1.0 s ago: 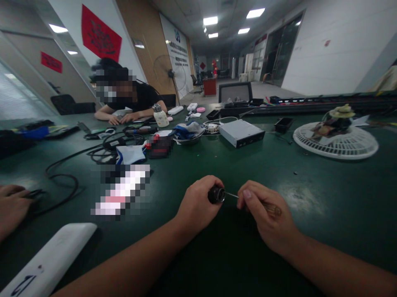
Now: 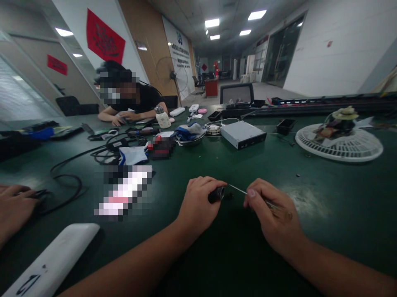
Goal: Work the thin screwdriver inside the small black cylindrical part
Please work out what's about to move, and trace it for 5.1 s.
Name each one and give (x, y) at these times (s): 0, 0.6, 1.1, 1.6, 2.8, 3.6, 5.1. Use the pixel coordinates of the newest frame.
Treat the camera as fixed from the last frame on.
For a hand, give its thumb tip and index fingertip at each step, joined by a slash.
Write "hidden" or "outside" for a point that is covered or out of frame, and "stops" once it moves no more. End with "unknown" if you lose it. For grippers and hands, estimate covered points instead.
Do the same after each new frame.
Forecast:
thin screwdriver with amber handle: (261, 201) (244, 196) (255, 188) (256, 189) (253, 207) (254, 211) (253, 213)
left hand: (216, 197)/(226, 187) (223, 201)/(230, 191) (226, 201)/(230, 192) (226, 205)/(228, 195) (218, 194)/(216, 191) (219, 198)/(218, 194) (220, 199)/(220, 196)
right hand: (247, 189)/(247, 207) (239, 204)/(236, 204) (240, 193)/(250, 194) (237, 199)/(251, 198) (251, 195)/(233, 207) (246, 199)/(235, 217) (244, 200)/(238, 219)

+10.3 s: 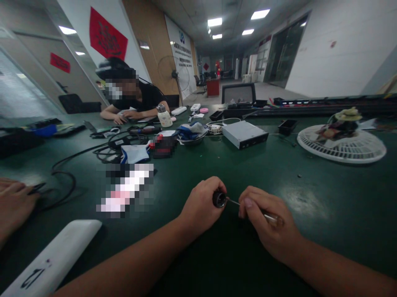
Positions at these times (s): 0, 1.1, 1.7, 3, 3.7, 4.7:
thin screwdriver with amber handle: (256, 211) (255, 211) (256, 209) (256, 189) (258, 186) (255, 209)
left hand: (224, 199)/(223, 196) (218, 199)/(224, 195) (214, 196)/(224, 194) (226, 198)/(233, 185) (228, 202)/(231, 194) (215, 194)/(217, 190)
right hand: (243, 200)/(243, 220) (243, 202)/(242, 221) (244, 198)/(247, 221) (235, 198)/(248, 199) (239, 195)/(251, 196) (255, 199)/(236, 213)

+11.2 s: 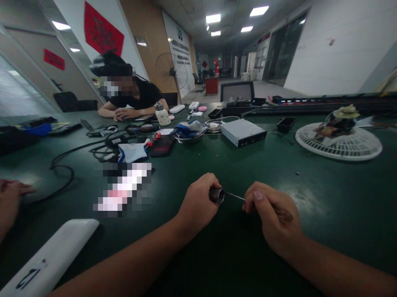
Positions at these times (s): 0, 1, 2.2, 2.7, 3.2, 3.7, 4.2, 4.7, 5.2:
small black cylindrical part: (217, 195) (215, 186) (219, 190) (220, 191) (222, 192) (224, 198) (220, 195) (216, 195) (216, 195)
thin screwdriver with amber handle: (260, 205) (253, 181) (259, 182) (257, 179) (258, 183) (260, 186) (256, 184) (255, 203) (253, 210)
left hand: (215, 195)/(218, 192) (220, 188)/(224, 181) (222, 196)/(228, 188) (224, 197)/(228, 189) (227, 199)/(230, 189) (232, 205)/(235, 195) (222, 197)/(226, 192) (218, 196)/(219, 190) (220, 195)/(218, 192)
right hand: (253, 190)/(249, 211) (252, 189)/(244, 182) (241, 187)/(251, 188) (238, 191)/(251, 187) (237, 193)/(253, 189) (235, 195)/(252, 190) (243, 185)/(238, 186) (249, 194)/(232, 206) (244, 199)/(232, 215)

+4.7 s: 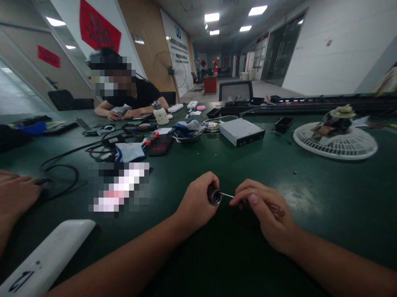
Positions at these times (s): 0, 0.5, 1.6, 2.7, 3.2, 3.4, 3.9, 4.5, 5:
small black cylindrical part: (214, 196) (214, 195) (215, 195) (212, 187) (214, 185) (215, 187) (219, 195) (220, 195) (224, 201)
thin screwdriver with amber handle: (253, 203) (250, 210) (252, 206) (250, 189) (245, 185) (245, 185) (249, 184) (251, 185) (253, 185)
left hand: (216, 196)/(217, 191) (218, 195)/(217, 192) (218, 196)/(218, 191) (214, 189)/(220, 183) (217, 187)/(220, 182) (215, 191)/(221, 185) (222, 197)/(230, 190) (225, 198)/(232, 189) (225, 202)/(235, 193)
right hand: (247, 194)/(229, 207) (242, 200)/(230, 215) (241, 196)/(237, 215) (240, 182)/(239, 190) (237, 195)/(233, 192) (237, 199)/(236, 197) (235, 199)/(247, 198) stops

